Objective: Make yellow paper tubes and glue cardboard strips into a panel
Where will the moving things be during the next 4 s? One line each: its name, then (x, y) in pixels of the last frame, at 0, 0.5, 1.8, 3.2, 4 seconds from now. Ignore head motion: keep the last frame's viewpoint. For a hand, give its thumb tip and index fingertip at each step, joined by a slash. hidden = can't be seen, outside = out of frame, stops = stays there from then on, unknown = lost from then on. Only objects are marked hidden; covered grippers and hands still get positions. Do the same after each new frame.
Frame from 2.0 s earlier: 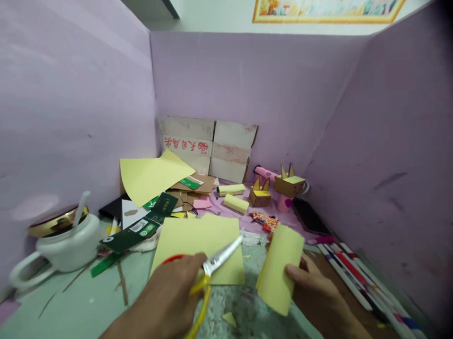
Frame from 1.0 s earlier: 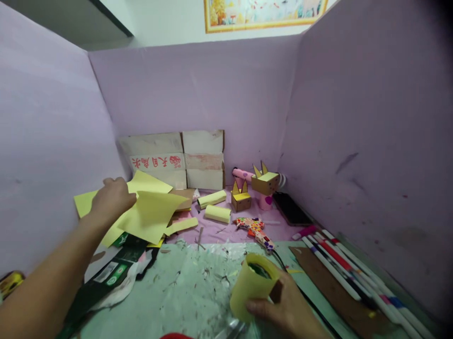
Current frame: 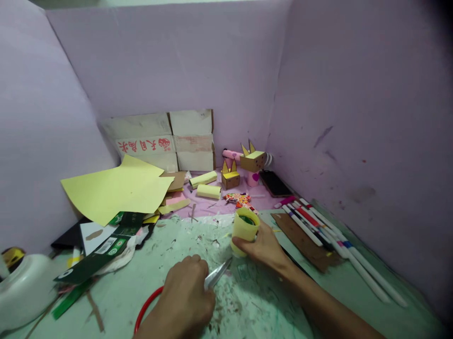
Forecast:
yellow paper tube: (245, 231) (239, 234) (191, 247) (190, 241) (230, 256)
scissors with red and yellow handles: (207, 283) (144, 266) (142, 268) (142, 268) (147, 260)
left hand: (205, 289)/(207, 290) (175, 238)/(170, 232) (182, 231)/(187, 229) (199, 238)/(195, 235) (157, 262)/(165, 235)
right hand: (236, 238)/(235, 217) (221, 247)/(230, 237) (212, 241)/(212, 234) (204, 253)/(213, 277) (211, 269)/(211, 252)

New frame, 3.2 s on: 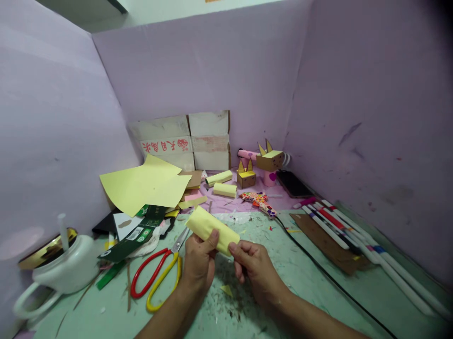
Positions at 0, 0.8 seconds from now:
yellow paper tube: (213, 232) (251, 248)
left hand: (222, 228)/(217, 227) (182, 249)/(188, 226)
right hand: (227, 243)/(235, 266) (233, 259)/(232, 243)

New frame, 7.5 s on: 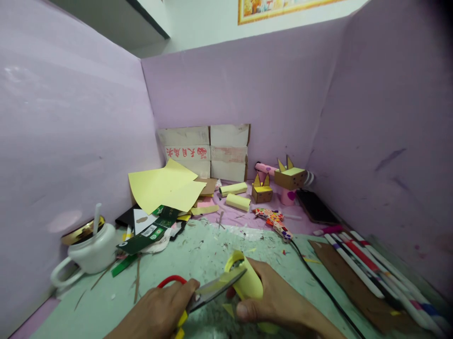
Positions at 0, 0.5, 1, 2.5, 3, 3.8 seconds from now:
yellow paper tube: (244, 276) (245, 267) (245, 274) (246, 259) (244, 270) (245, 266)
right hand: (232, 315)/(231, 292) (232, 288)/(232, 274) (236, 311)/(231, 289) (235, 274)/(243, 257) (232, 293)/(233, 277) (238, 279)/(239, 268)

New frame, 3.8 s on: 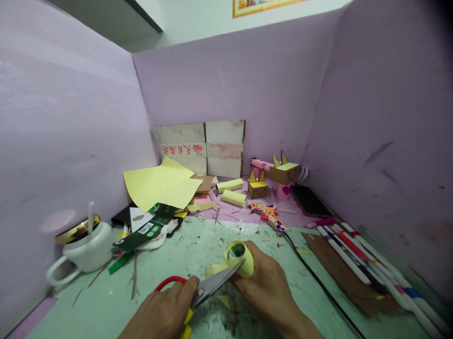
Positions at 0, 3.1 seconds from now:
right hand: (232, 272)/(234, 262) (229, 278)/(230, 274)

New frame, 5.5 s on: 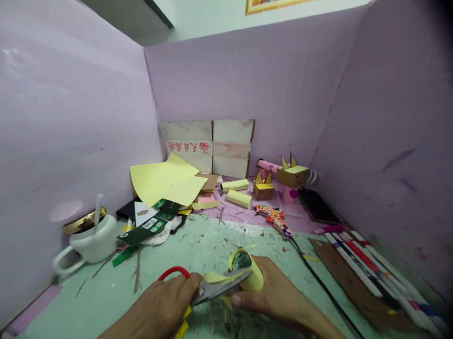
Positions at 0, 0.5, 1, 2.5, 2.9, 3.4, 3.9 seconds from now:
left hand: (175, 298)/(202, 277) (177, 301)/(201, 277) (176, 302)/(200, 278) (180, 308)/(204, 280) (175, 311)/(201, 283) (175, 304)/(201, 277) (176, 306)/(200, 279)

